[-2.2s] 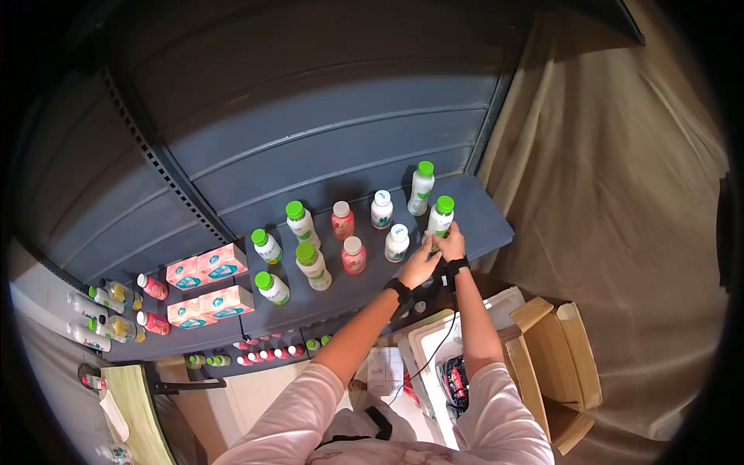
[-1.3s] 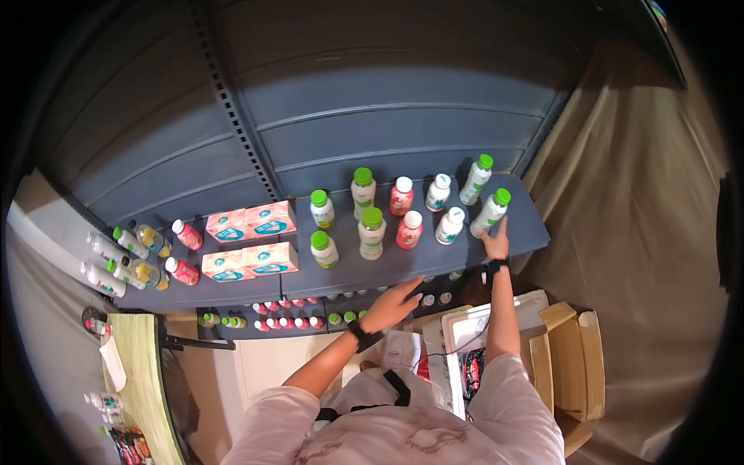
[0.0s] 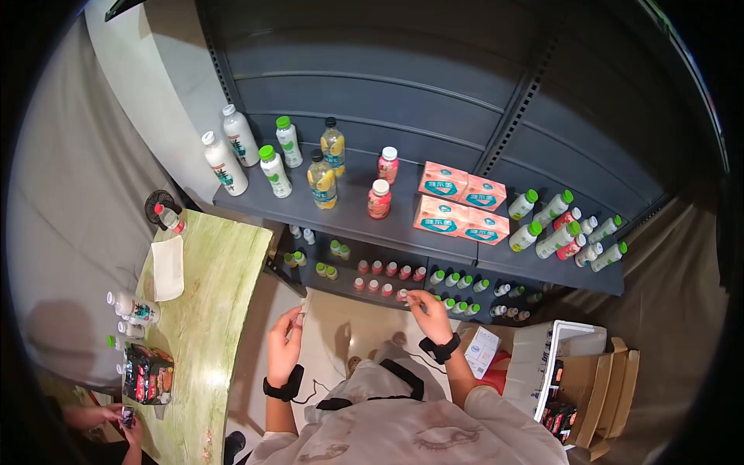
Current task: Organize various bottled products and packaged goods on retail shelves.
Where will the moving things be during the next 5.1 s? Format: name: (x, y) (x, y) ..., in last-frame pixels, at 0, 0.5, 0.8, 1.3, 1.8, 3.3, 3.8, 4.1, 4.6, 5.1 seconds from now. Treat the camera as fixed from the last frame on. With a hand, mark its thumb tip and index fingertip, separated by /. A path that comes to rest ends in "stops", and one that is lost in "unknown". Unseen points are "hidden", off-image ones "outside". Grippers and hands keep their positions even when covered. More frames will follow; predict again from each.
left hand: (300, 320)/(301, 309) (257, 296)/(258, 289) (252, 257)/(256, 248) (338, 262)/(345, 253) (430, 328)/(439, 320) (596, 306)/(598, 299) (614, 265)/(615, 259) (620, 252)/(621, 241) (620, 253)/(626, 242) (625, 228)/(629, 220)
right hand: (410, 302)/(408, 293) (347, 270)/(344, 262) (335, 244)/(333, 234) (433, 290)/(435, 277) (505, 371)/(508, 365) (629, 316)/(631, 308) (624, 260)/(630, 254) (614, 253)/(626, 242) stops

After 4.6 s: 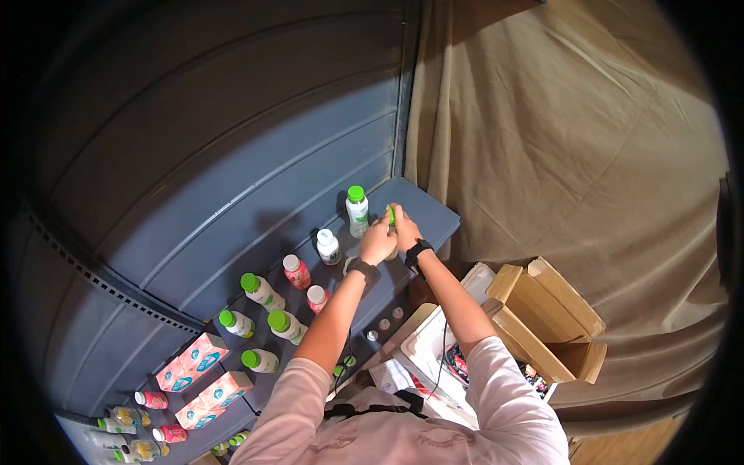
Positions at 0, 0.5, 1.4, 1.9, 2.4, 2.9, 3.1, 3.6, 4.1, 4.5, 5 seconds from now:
small white bottle with white cap: (328, 246) (328, 246) (328, 246) (328, 246) (328, 246) (328, 246) (328, 246) (328, 246) (329, 236) (334, 233) (337, 234)
left hand: (390, 232)/(388, 206) (369, 195)/(367, 178) (374, 205)/(360, 185) (368, 205)/(351, 175) (366, 275)/(350, 249) (363, 279)/(347, 261) (360, 279)/(348, 266) (352, 259)/(338, 238) (334, 238)/(311, 228) (341, 237)/(318, 228) (343, 260)/(331, 239)
right hand: (388, 228)/(391, 204) (382, 235)/(391, 206) (383, 234)/(392, 205) (386, 236)/(402, 196) (374, 278)/(374, 262) (363, 287)/(366, 263) (362, 286)/(363, 262) (370, 266)/(363, 247) (345, 239)/(332, 230) (343, 237)/(329, 232) (368, 241)/(360, 225)

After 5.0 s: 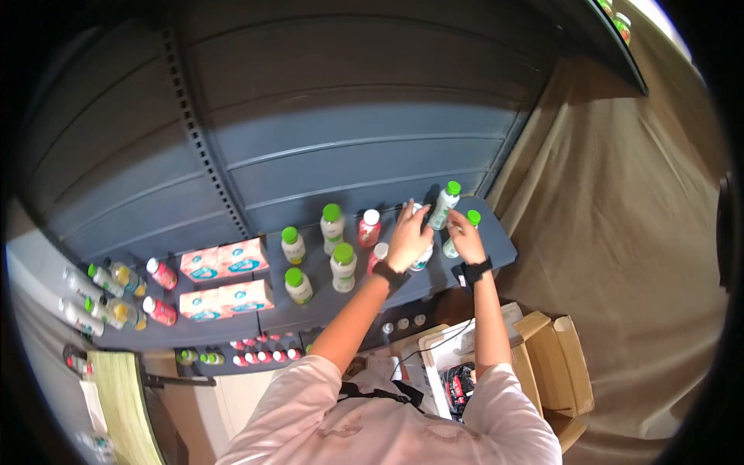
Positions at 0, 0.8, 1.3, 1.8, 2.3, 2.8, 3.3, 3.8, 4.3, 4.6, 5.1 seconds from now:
left hand: (428, 226)/(426, 206) (215, 461)/(213, 452) outside unknown
right hand: (450, 224)/(448, 210) (308, 408)/(298, 400) (152, 449)/(146, 443) (114, 462)/(110, 457) unknown

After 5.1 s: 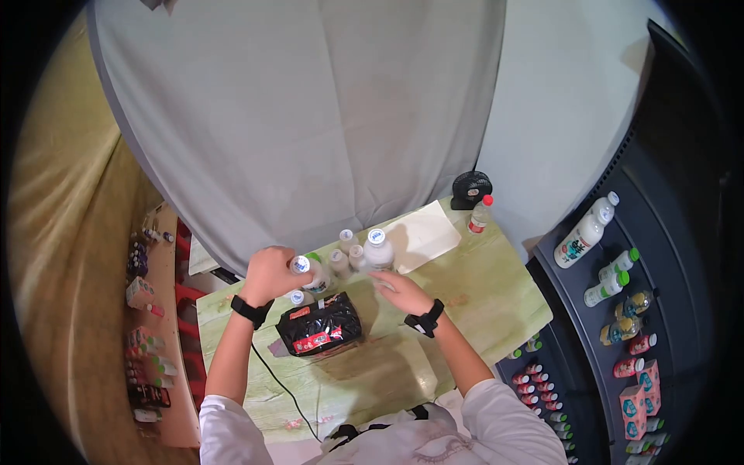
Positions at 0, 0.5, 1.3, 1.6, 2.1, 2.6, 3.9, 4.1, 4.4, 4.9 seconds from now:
white bottle with teal label: (310, 273) (467, 412) hidden hidden hidden hidden hidden hidden hidden hidden
left hand: (308, 275)/(289, 269) (469, 398)/(438, 396) outside unknown
right hand: (375, 289)/(369, 273) (460, 426)/(473, 381) outside unknown

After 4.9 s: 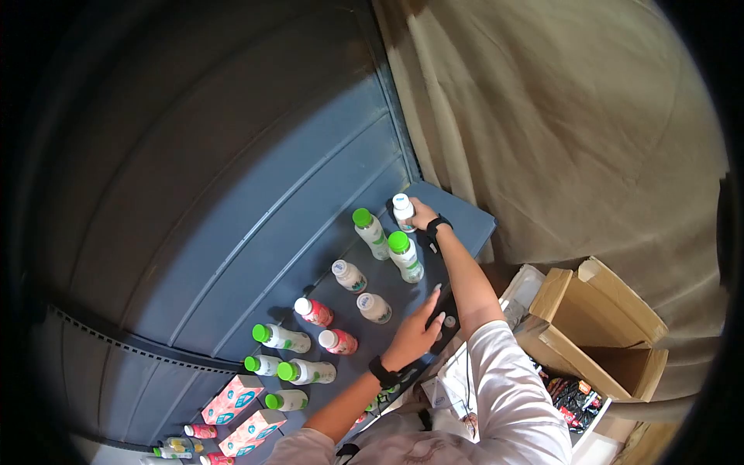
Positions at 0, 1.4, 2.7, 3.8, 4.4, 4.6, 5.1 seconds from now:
white bottle with teal label: (403, 212) (313, 446) hidden hidden hidden hidden hidden
left hand: (443, 319)/(439, 290) outside unknown
right hand: (400, 222)/(404, 202) outside unknown

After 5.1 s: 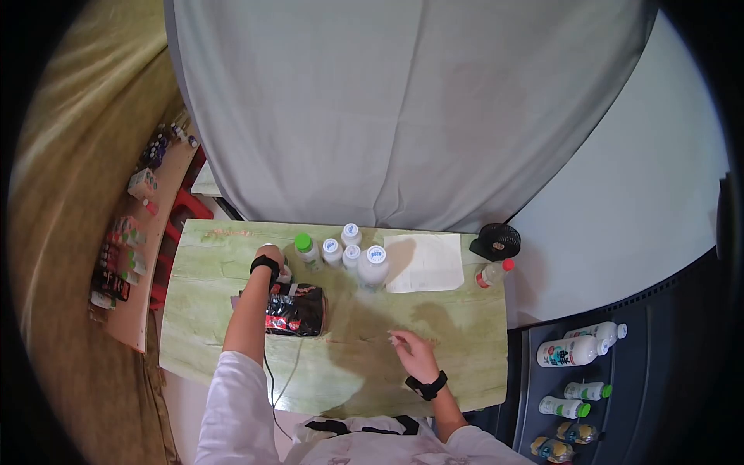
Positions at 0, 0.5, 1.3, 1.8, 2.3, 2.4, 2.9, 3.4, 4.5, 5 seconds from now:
white bottle with teal label: (284, 274) (284, 274) (284, 274) (279, 270) (249, 303) (244, 323) (284, 406) (318, 384) (396, 357) (400, 439)
left hand: (284, 277)/(272, 262) (283, 276)/(273, 262) (283, 276)/(273, 261) (279, 266)/(267, 252) (249, 280)/(234, 268) (244, 299)/(229, 289) (288, 397)/(276, 385) (329, 388)/(318, 375) (403, 365)/(394, 351) (400, 447)/(404, 435)
right hand: (395, 342)/(393, 334) (399, 345)/(395, 335) (412, 358)/(409, 348) (421, 384)/(421, 375) (386, 386)/(386, 376) (375, 389)/(374, 378) (347, 408)/(348, 394) (346, 396)/(350, 369) (396, 373)/(404, 342) (394, 444)/(415, 423)

